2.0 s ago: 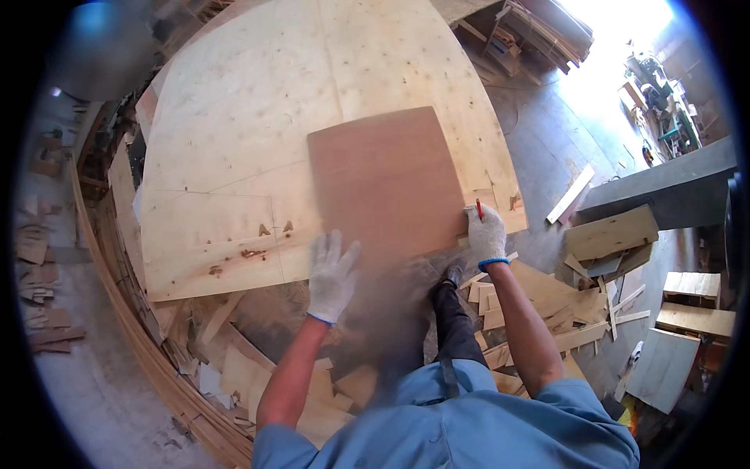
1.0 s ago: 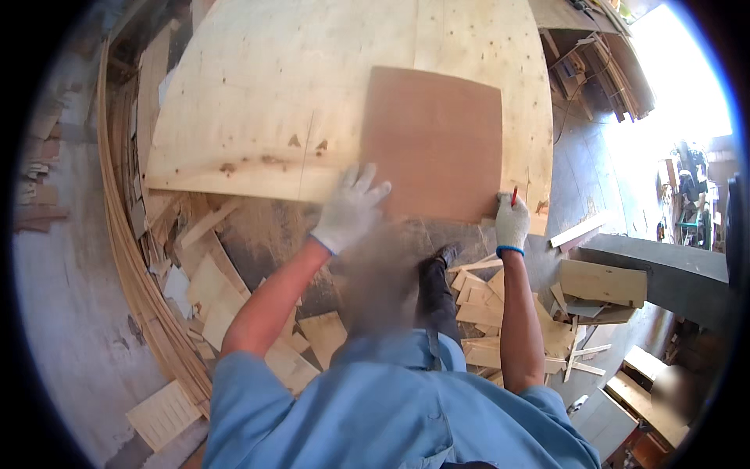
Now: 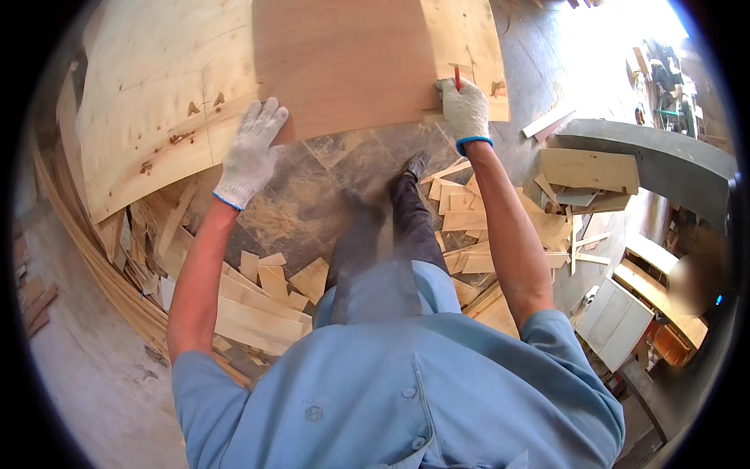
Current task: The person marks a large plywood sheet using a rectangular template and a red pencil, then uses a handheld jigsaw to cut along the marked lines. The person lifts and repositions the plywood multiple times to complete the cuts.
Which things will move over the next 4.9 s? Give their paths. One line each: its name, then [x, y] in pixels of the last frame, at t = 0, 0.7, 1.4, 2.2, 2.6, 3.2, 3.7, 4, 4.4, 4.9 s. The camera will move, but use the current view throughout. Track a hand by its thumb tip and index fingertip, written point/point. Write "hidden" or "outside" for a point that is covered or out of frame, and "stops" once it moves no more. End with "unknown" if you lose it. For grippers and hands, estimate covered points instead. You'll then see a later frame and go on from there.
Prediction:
reddish-brown rectangular template board: [343, 53] [344, 58] [358, 57] [360, 56] [360, 54] [356, 58] [344, 50] stops
red pencil: [457, 79] [451, 87] [429, 146] [428, 147] [440, 145] [467, 107] [474, 108] [479, 106] [493, 106] [513, 71]
left hand: [278, 146]/[282, 109] [274, 148]/[281, 110] [261, 147]/[275, 110] [259, 148]/[274, 109] [261, 147]/[277, 109] [267, 149]/[280, 110] [281, 147]/[280, 111] [342, 71]/[325, 40] [323, 35]/[312, 18] [308, 43]/[302, 22]
right hand: [445, 81]/[443, 88] [442, 86]/[441, 93] [436, 125]/[414, 112] [434, 125]/[414, 116] [434, 131]/[419, 123] [451, 107]/[440, 100] [456, 109]/[445, 99] [461, 107]/[448, 99] [490, 87]/[470, 105] [506, 56]/[492, 59]

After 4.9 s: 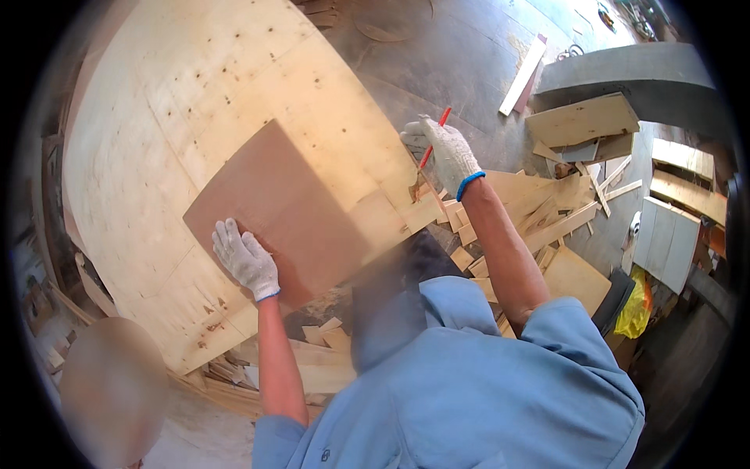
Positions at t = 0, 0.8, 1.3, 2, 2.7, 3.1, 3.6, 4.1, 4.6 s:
reddish-brown rectangular template board: [277, 213] [268, 224] [257, 233] [259, 238] [270, 227] [268, 232] [265, 235] stops
red pencil: [435, 138] [205, 160] [176, 193] [218, 148] [327, 180] [332, 180] [330, 181] stops
left hand: [247, 235]/[230, 221] [254, 229]/[234, 215] [257, 228]/[235, 217] [250, 229]/[234, 221] [254, 238]/[235, 226] [251, 281]/[231, 271] [248, 281]/[229, 271] stops
right hand: [419, 130]/[409, 133] [190, 169]/[199, 176] [168, 210]/[183, 210] [199, 162]/[199, 162] [320, 184]/[307, 159] [323, 181]/[314, 160] [322, 181]/[310, 161] stops

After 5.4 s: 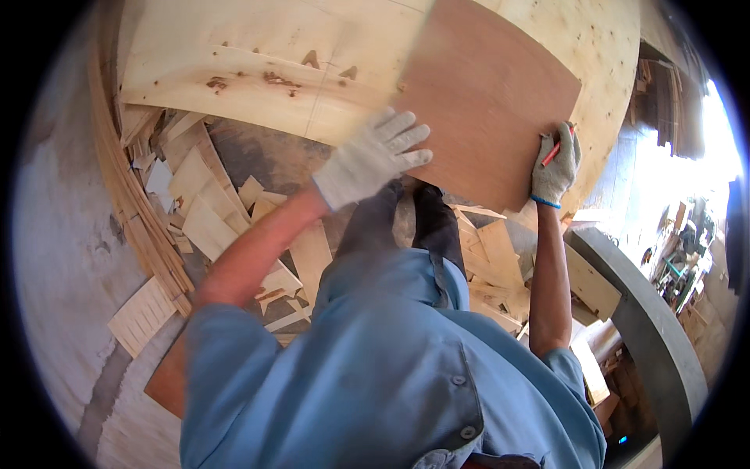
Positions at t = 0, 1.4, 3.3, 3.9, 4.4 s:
reddish-brown rectangular template board: [483, 103] [492, 95] [499, 100] [491, 110] [483, 110]
red pencil: [555, 148] [571, 61] [595, 115] [528, 236] [527, 247]
left hand: [401, 167]/[427, 153] [491, 68]/[494, 43] [474, 64]/[487, 43] [488, 62]/[491, 41] [485, 59]/[486, 37]
right hand: [547, 136]/[562, 125] [571, 46]/[553, 43] [590, 91]/[579, 88] [527, 220]/[520, 212] [528, 222]/[518, 215]

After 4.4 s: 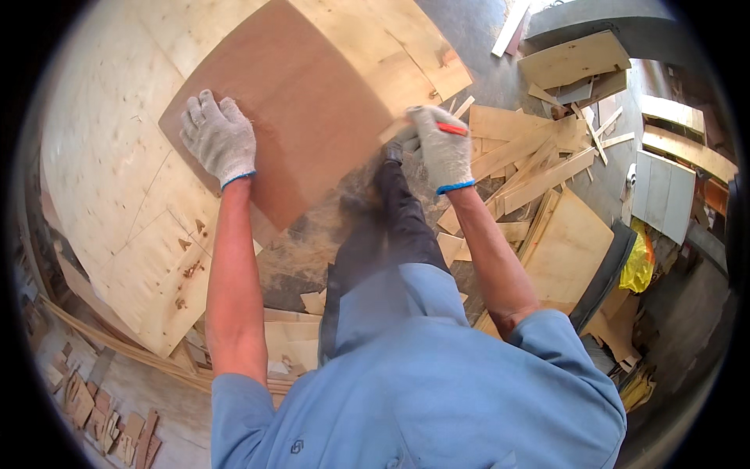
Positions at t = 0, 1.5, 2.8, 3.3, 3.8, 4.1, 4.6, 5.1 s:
reddish-brown rectangular template board: [281, 111] [285, 122] [268, 127] [274, 118] [265, 134] [246, 132] [250, 117] [273, 107]
red pencil: [448, 128] [364, 231] [235, 238] [207, 201] [163, 152] [144, 115] outside [391, 74]
left hand: [226, 101]/[207, 93] [230, 96]/[213, 94] [228, 92]/[212, 94] [244, 90]/[212, 84] [223, 106]/[217, 101] [219, 106]/[208, 99] [224, 106]/[207, 97] [207, 123]/[191, 123]
right hand: [416, 114]/[404, 120] [338, 219]/[325, 208] [245, 256]/[257, 240] [214, 220]/[228, 207] [166, 168]/[179, 155] [143, 133]/[157, 118] outside/[294, 17] [372, 77]/[373, 71]

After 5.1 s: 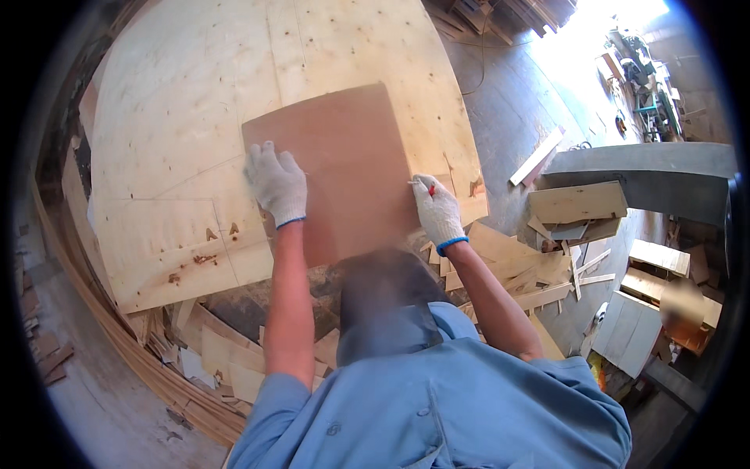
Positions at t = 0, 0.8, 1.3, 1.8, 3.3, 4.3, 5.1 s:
reddish-brown rectangular template board: [337, 174] [437, 200] [521, 107] [528, 44] outside stops
red pencil: [429, 189] [521, 223] [598, 122] [579, 52] hidden outside hidden
large pale plywood sheet: [275, 117] [275, 117] [275, 117] [275, 117] [275, 117] [277, 49] [262, 49]
left hand: [282, 155]/[269, 146] [375, 180]/[362, 173] [386, 174]/[379, 168] [364, 170]/[363, 182] [407, 67]/[392, 85] [433, 4]/[425, 11] [410, 27]/[401, 28]
right hand: [416, 186]/[417, 180] [485, 226]/[483, 238] [570, 127]/[567, 138] [563, 56]/[560, 63] outside outside outside

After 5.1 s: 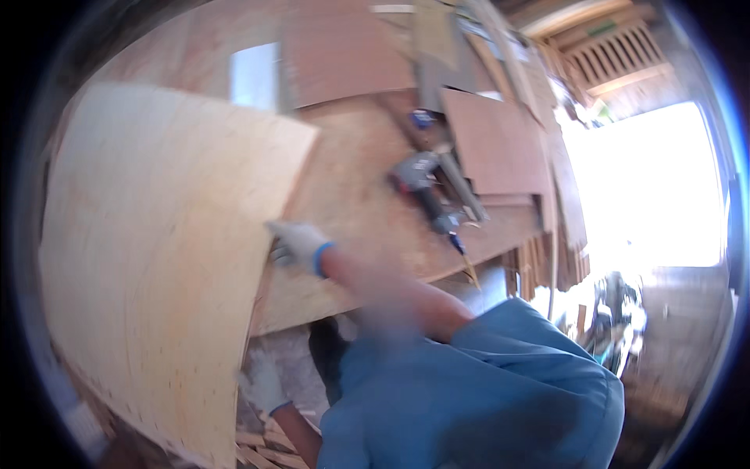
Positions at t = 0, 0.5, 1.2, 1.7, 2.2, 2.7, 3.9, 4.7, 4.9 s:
large pale plywood sheet: [158, 246] [155, 250] [173, 254] [165, 256] [167, 248] [162, 238] [179, 291] [190, 303] [189, 310]
gray pneumatic nail gun: [434, 188] [434, 188] [434, 188] [434, 193] [451, 181] [324, 228] [372, 298] [276, 401] [266, 403]
left hand: [236, 372]/[240, 354] [226, 369]/[232, 356] [259, 283]/[269, 265] [266, 281]/[272, 271] [242, 288]/[247, 274] [223, 310]/[226, 292] [230, 416]/[215, 410] [203, 468]/[205, 459] [201, 467]/[202, 457]
right hand: [271, 225]/[271, 238] [269, 223]/[269, 238] [288, 209]/[289, 220] [426, 209]/[440, 188] [444, 190]/[444, 182] [342, 206]/[320, 216] [392, 283]/[366, 288] [282, 387]/[271, 395] [262, 377]/[250, 384]

